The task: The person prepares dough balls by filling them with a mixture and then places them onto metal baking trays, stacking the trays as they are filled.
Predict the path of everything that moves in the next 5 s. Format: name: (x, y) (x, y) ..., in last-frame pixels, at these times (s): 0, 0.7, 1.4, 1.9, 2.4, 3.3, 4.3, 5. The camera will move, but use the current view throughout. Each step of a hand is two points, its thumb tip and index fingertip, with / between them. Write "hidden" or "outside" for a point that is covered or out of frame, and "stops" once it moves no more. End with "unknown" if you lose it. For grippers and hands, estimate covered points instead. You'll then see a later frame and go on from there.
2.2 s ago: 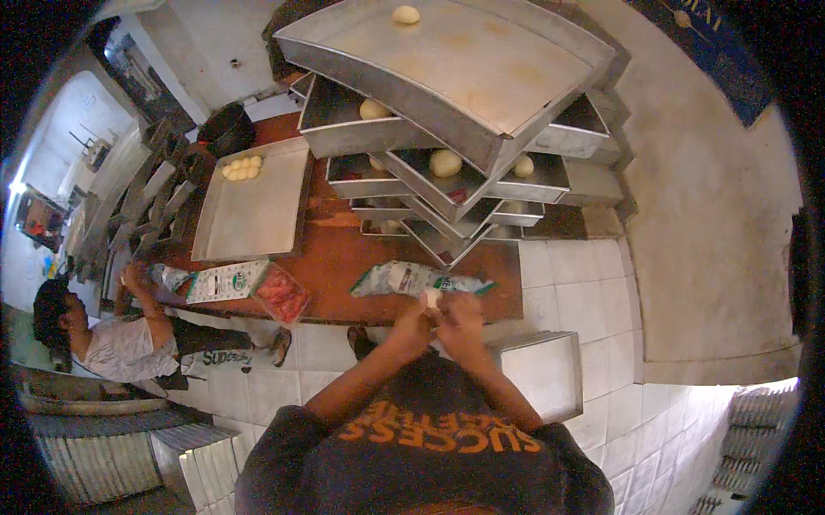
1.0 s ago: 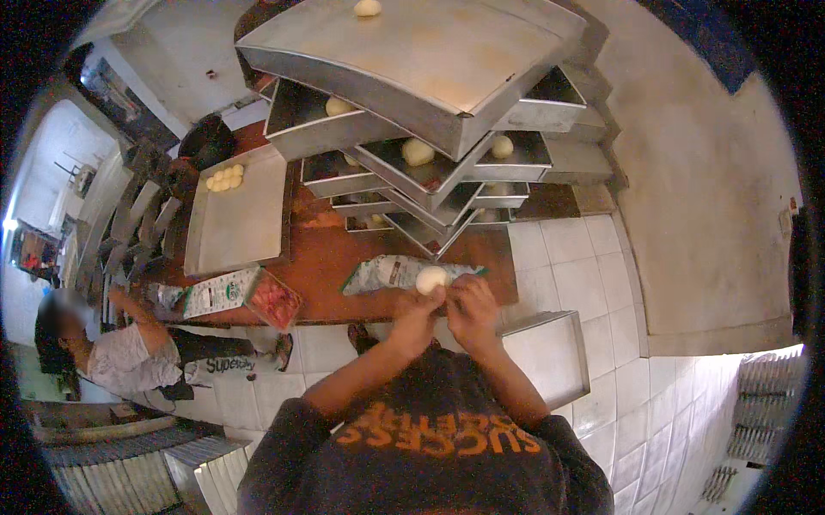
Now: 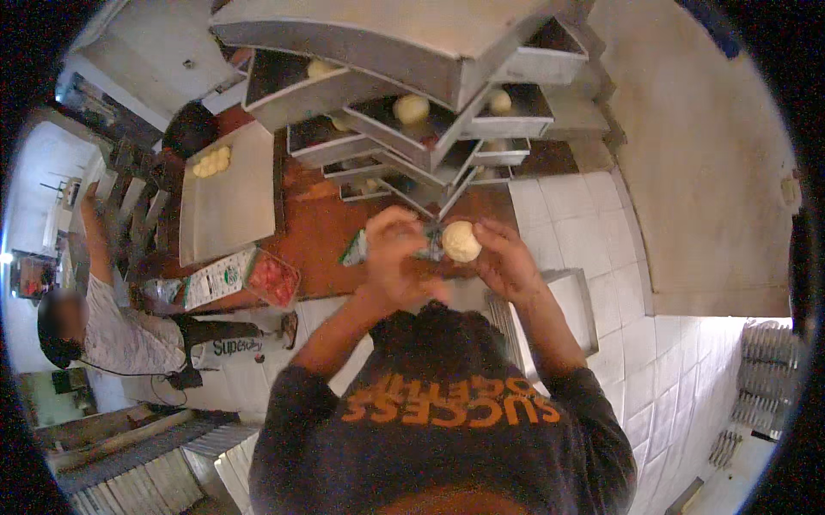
pale dough ball: (462, 241) (440, 32) (432, 38) (427, 42) stops
pale dough ball: hidden hidden (227, 171) (252, 221) (359, 266) (346, 251) (373, 235) (415, 247)
green and white piping bag: (357, 250) (357, 250) (357, 250) (357, 250) (390, 240) (396, 241) (416, 228) (416, 228)
left hand: (453, 273)/(430, 241) (307, 250)/(300, 244) (236, 166)/(226, 169) (248, 220)/(259, 216) (361, 270)/(354, 265) (330, 253)/(344, 242) (360, 234)/(372, 221) (418, 241)/(423, 245)
right hand: (476, 229)/(454, 225) (443, 1)/outside (373, 285)/(379, 288) (401, 253)/(405, 251) (387, 238)/(372, 215) (397, 233)/(379, 223) (387, 243)/(383, 227) (427, 258)/(427, 241)

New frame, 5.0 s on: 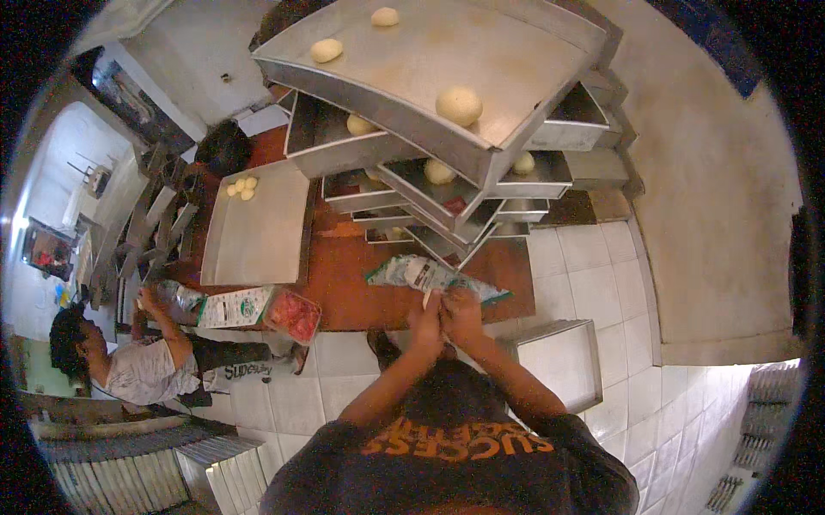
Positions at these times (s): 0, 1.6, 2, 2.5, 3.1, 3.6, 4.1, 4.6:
pale dough ball: (431, 299) (373, 277) (397, 301) (437, 340) (420, 350) (445, 307) (507, 302) (510, 308)
left hand: (434, 293)/(439, 297) (373, 278)/(391, 280) (400, 297)/(413, 292) (441, 344)/(443, 336) (423, 349)/(427, 338) (451, 315)/(447, 299) (500, 311)/(509, 298) (402, 327)/(378, 314)
right hand: (442, 311)/(443, 295) (382, 293)/(385, 278) (412, 304)/(413, 293) (450, 343)/(443, 333) (433, 349)/(426, 339) (469, 319)/(471, 306) (523, 290)/(505, 289) (526, 302)/(508, 278)

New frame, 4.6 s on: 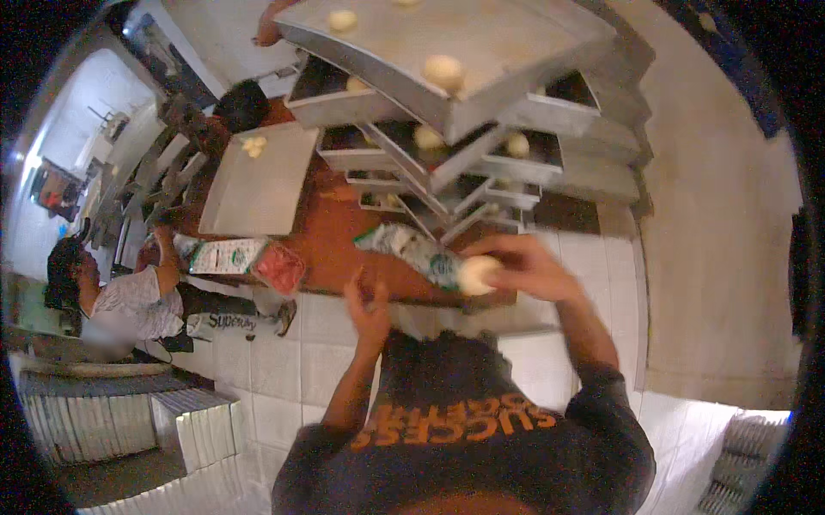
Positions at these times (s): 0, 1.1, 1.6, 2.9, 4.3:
clear tub of red labels: (278, 268) (286, 271) (306, 270) (334, 230) (320, 228)
left hand: (378, 286)/(357, 269) (279, 283)/(275, 283) (291, 283)/(292, 282) (325, 230)/(319, 221) (309, 233)/(300, 221)
right hand: (495, 271)/(482, 246) (618, 166)/(620, 165) (613, 182)/(612, 180) (437, 281)/(441, 275) (312, 224)/(316, 217)

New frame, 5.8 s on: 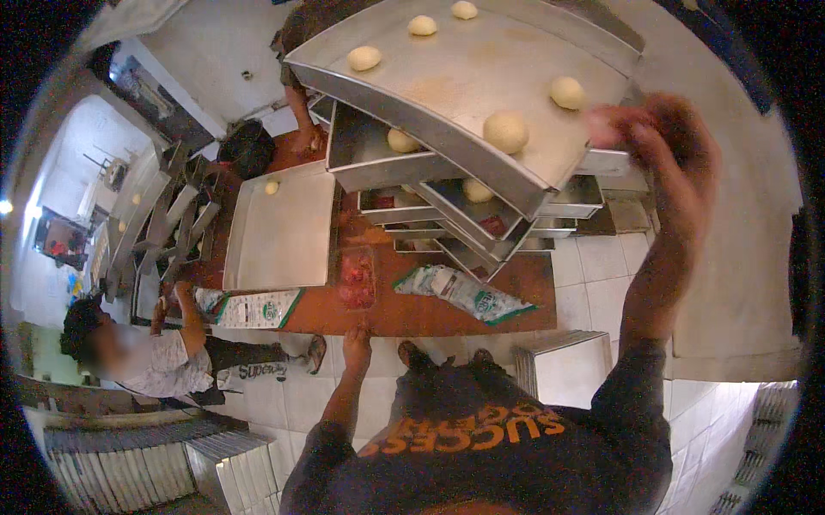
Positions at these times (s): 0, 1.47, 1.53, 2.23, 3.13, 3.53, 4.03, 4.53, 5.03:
pale dough ball: (272, 188) (272, 188) (272, 188) (272, 188) (272, 188) (272, 188) (333, 248) (408, 317) (410, 313)
green and white piping bag: (464, 292) (464, 292) (464, 292) (464, 292) (464, 292) (464, 292) (464, 292) (464, 292) (446, 285)
small red paper labels: (608, 126) (411, 154) (413, 148) (242, 275) hidden hidden (503, 170) (503, 170) hidden
left hand: (362, 338)/(362, 325) (342, 301)/(340, 292) (347, 297)/(346, 288) (325, 316)/(322, 308) (308, 296)/(300, 292) (341, 271)/(337, 266) (361, 216)/(364, 214) (411, 318)/(410, 304) (414, 321)/(406, 308)
right hand: (613, 129)/(612, 120) (362, 170)/(350, 155) (367, 146)/(355, 132) (334, 282)/(331, 275) (397, 293)/(397, 285) (429, 302)/(435, 298) (471, 330)/(476, 325) (464, 309)/(469, 305) (439, 300)/(437, 273)

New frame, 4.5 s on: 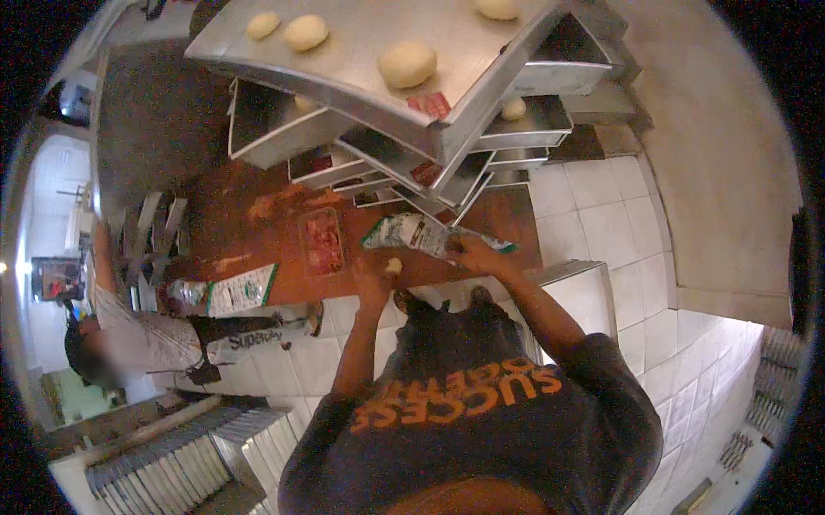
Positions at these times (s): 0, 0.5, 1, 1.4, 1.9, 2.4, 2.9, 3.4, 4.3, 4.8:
pale dough ball: (393, 267) (386, 268) (370, 268) (366, 263) (346, 265) (396, 261) (483, 270) (511, 263) (500, 235) (497, 243)
left hand: (391, 270)/(389, 255) (396, 272)/(388, 259) (377, 264)/(372, 260) (366, 260)/(371, 254) (334, 269)/(342, 257) (379, 274)/(408, 252) (488, 262)/(485, 253) (518, 251)/(515, 244) (495, 234)/(498, 226) (500, 233)/(505, 225)
right hand: (446, 255)/(452, 250) (420, 246)/(414, 219) (396, 239)/(387, 220) (417, 240)/(400, 229) (388, 240)/(384, 223) (415, 265)/(413, 250) (489, 273)/(489, 253) (516, 263)/(520, 248) (507, 250)/(510, 228) (507, 246)/(510, 231)

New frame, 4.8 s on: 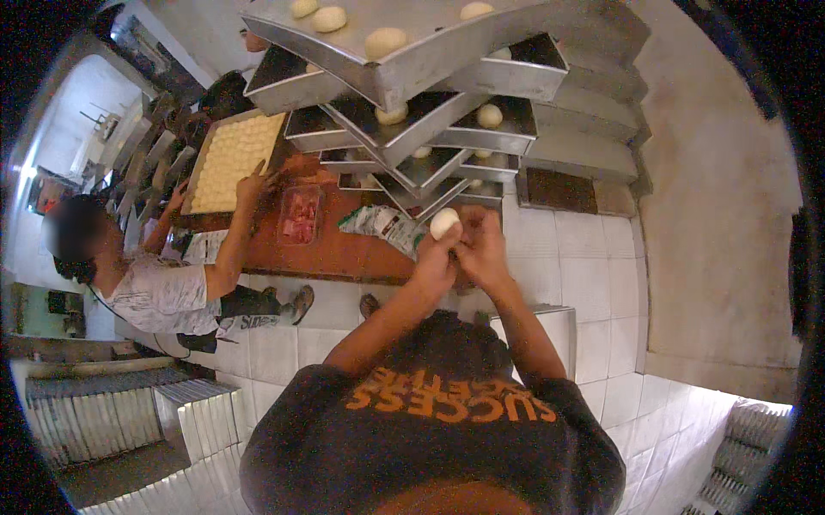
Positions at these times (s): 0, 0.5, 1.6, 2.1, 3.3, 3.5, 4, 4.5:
pale dough ball: (445, 224) (453, 219) (465, 223) (464, 222) (433, 245) (410, 244) (416, 186) outside
left hand: (454, 224)/(462, 220) (455, 226)/(463, 223) (464, 227)/(470, 228) (462, 225)/(472, 225) (431, 253)/(429, 240) (408, 260)/(404, 242) (310, 214)/(310, 201) (292, 190)/(293, 180)
right hand: (459, 238)/(463, 223) (464, 242)/(470, 226) (477, 239)/(481, 234) (479, 235)/(481, 227) (456, 238)/(438, 237) (431, 233)/(411, 234) (415, 199)/(415, 162) outside

